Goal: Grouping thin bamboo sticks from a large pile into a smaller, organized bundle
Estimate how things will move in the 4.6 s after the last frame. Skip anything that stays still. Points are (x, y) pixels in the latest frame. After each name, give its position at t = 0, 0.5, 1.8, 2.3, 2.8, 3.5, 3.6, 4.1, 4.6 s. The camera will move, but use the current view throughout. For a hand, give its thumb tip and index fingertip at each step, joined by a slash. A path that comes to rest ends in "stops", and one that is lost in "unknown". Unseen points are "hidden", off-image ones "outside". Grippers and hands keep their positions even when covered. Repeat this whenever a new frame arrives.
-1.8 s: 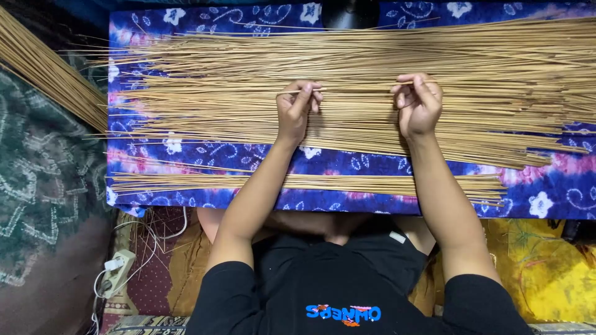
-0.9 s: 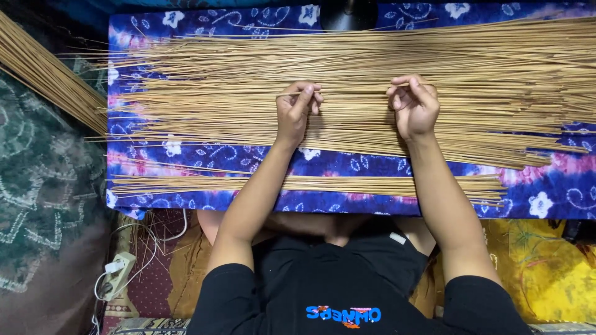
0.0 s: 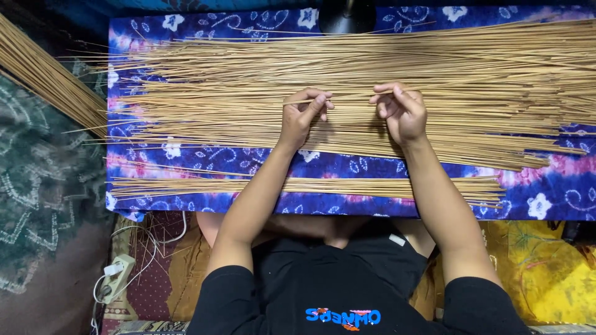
thin bamboo stick: (289, 103) (278, 100) (244, 111) (233, 116) (260, 103) (272, 107) (274, 107) (293, 103) (299, 100)
left hand: (324, 95)/(331, 94) (313, 88)/(323, 91) (328, 99)/(333, 108) (326, 96)/(333, 100) (312, 90)/(323, 97) (314, 91)/(328, 100) (313, 91)/(328, 105) (313, 89)/(328, 103) (305, 85)/(321, 99)
right hand: (398, 87)/(381, 91) (405, 82)/(387, 85) (388, 91)/(372, 92) (398, 83)/(382, 85) (422, 74)/(407, 72) (391, 85)/(374, 89) (389, 86)/(371, 90) (406, 81)/(389, 83) (415, 82)/(402, 84)

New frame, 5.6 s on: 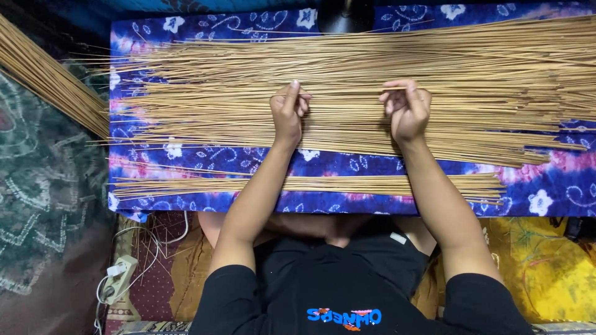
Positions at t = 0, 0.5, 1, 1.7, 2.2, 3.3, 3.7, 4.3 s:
thin bamboo stick: (303, 92) (288, 101) (275, 100) (297, 99) (302, 99) (307, 97) (301, 105) (292, 102)
left hand: (294, 81)/(310, 95) (304, 88)/(318, 103) (309, 88)/(321, 103) (305, 87)/(324, 100) (314, 91)/(328, 101) stops
right hand: (413, 82)/(387, 83) (404, 81)/(383, 84) (404, 79)/(386, 89) (418, 78)/(394, 87) (410, 79)/(390, 89) (414, 77)/(394, 84) (393, 86)/(377, 92) (420, 81)/(400, 86)

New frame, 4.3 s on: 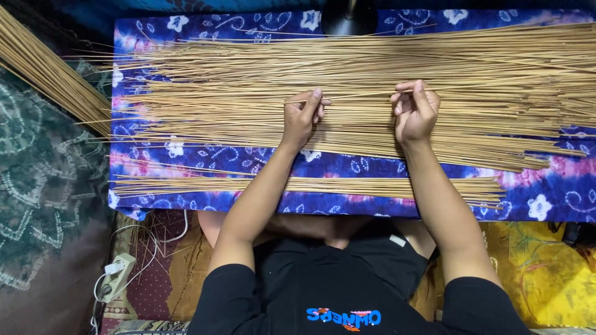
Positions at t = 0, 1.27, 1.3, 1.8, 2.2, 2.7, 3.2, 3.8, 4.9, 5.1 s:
thin bamboo stick: (293, 102) (265, 106) (263, 106) (245, 114) (237, 112) (230, 109) (251, 101) (286, 103) (308, 103) (314, 102)
left hand: (318, 90)/(329, 101) (312, 90)/(325, 104) (313, 90)/(326, 103) (318, 95)/(330, 108) (317, 91)/(331, 103) (315, 89)/(326, 102) (303, 86)/(320, 99) (309, 88)/(326, 102) (318, 93)/(336, 105) (322, 93)/(338, 107)
right hand: (421, 82)/(401, 87) (411, 82)/(391, 85) (411, 82)/(391, 86) (398, 87)/(379, 88) (404, 84)/(387, 88) (407, 81)/(385, 84) (434, 78)/(409, 76) (427, 77)/(401, 85) (415, 80)/(397, 88) (396, 86)/(383, 93)

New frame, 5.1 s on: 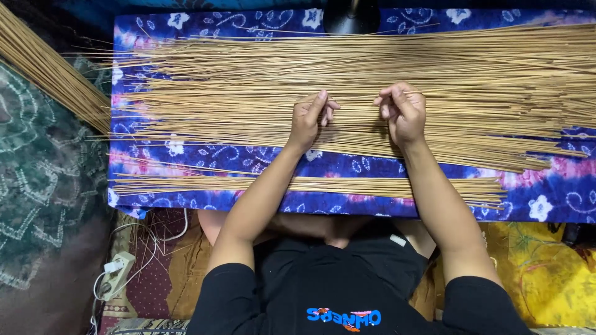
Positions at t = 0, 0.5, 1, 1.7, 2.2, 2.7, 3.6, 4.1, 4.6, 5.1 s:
left hand: (323, 93)/(339, 106) (321, 92)/(336, 102) (320, 93)/(334, 101) (315, 90)/(329, 104) (315, 91)/(332, 105) (304, 88)/(327, 103) (305, 85)/(326, 105) (319, 91)/(332, 106) (321, 95)/(334, 111) (324, 95)/(335, 112)
right hand: (397, 86)/(384, 92) (401, 86)/(391, 88) (411, 81)/(396, 86) (424, 78)/(410, 84) (420, 79)/(402, 83) (415, 81)/(397, 81) (422, 76)/(406, 83) (400, 81)/(385, 87) (407, 82)/(391, 88) (414, 81)/(398, 90)

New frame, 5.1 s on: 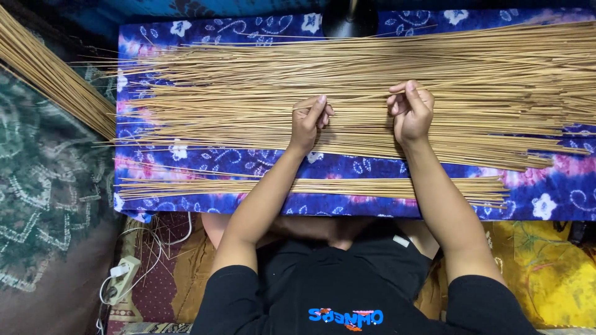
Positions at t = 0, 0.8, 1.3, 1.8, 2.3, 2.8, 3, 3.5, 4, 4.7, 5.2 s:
thin bamboo stick: (312, 106) (306, 108) (296, 106) (305, 106) (305, 104) (306, 103) (308, 105) (307, 107) (303, 105) (303, 105) (303, 97)
left hand: (323, 96)/(334, 113) (320, 98)/(328, 116) (319, 96)/(326, 114) (320, 95)/(328, 113) (317, 95)/(325, 113) (319, 93)/(328, 112) (324, 97)/(333, 115) (323, 97)/(336, 114) (319, 96)/(331, 111) (318, 96)/(328, 111) (295, 91)/(308, 106)
right hand: (412, 81)/(397, 90) (413, 82)/(396, 93) (419, 81)/(404, 91) (431, 78)/(408, 85) (438, 79)/(416, 73) (443, 76)/(420, 80) (406, 83)/(389, 86) (420, 81)/(404, 83) (434, 81)/(416, 83) (432, 81)/(409, 84) (421, 80)/(401, 83)

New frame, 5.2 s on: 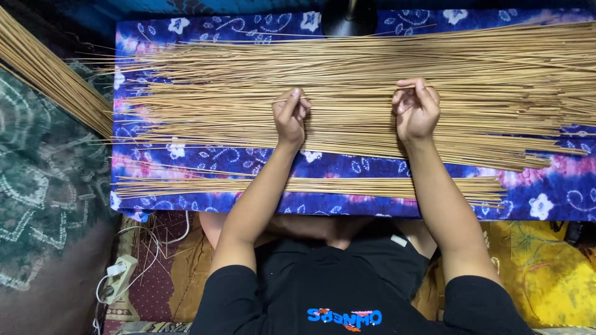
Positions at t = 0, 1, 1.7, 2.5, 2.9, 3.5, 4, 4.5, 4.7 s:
thin bamboo stick: (304, 97) (306, 106) (302, 108) (304, 104) (299, 108) (290, 112) (292, 112) (301, 113) (301, 109)
left hand: (295, 90)/(309, 106) (319, 93)/(323, 111) (320, 97)/(326, 114) (325, 96)/(329, 112) (327, 98)/(331, 115) (326, 98)/(331, 116) (326, 98)/(331, 116) (334, 102)/(338, 117) (326, 97)/(333, 113)
right hand: (422, 80)/(402, 83) (407, 85)/(394, 91) (409, 89)/(391, 92) (426, 81)/(413, 87) (406, 88)/(390, 95) (405, 88)/(387, 95) (404, 88)/(390, 93) (403, 89)/(387, 94) (424, 81)/(410, 84)

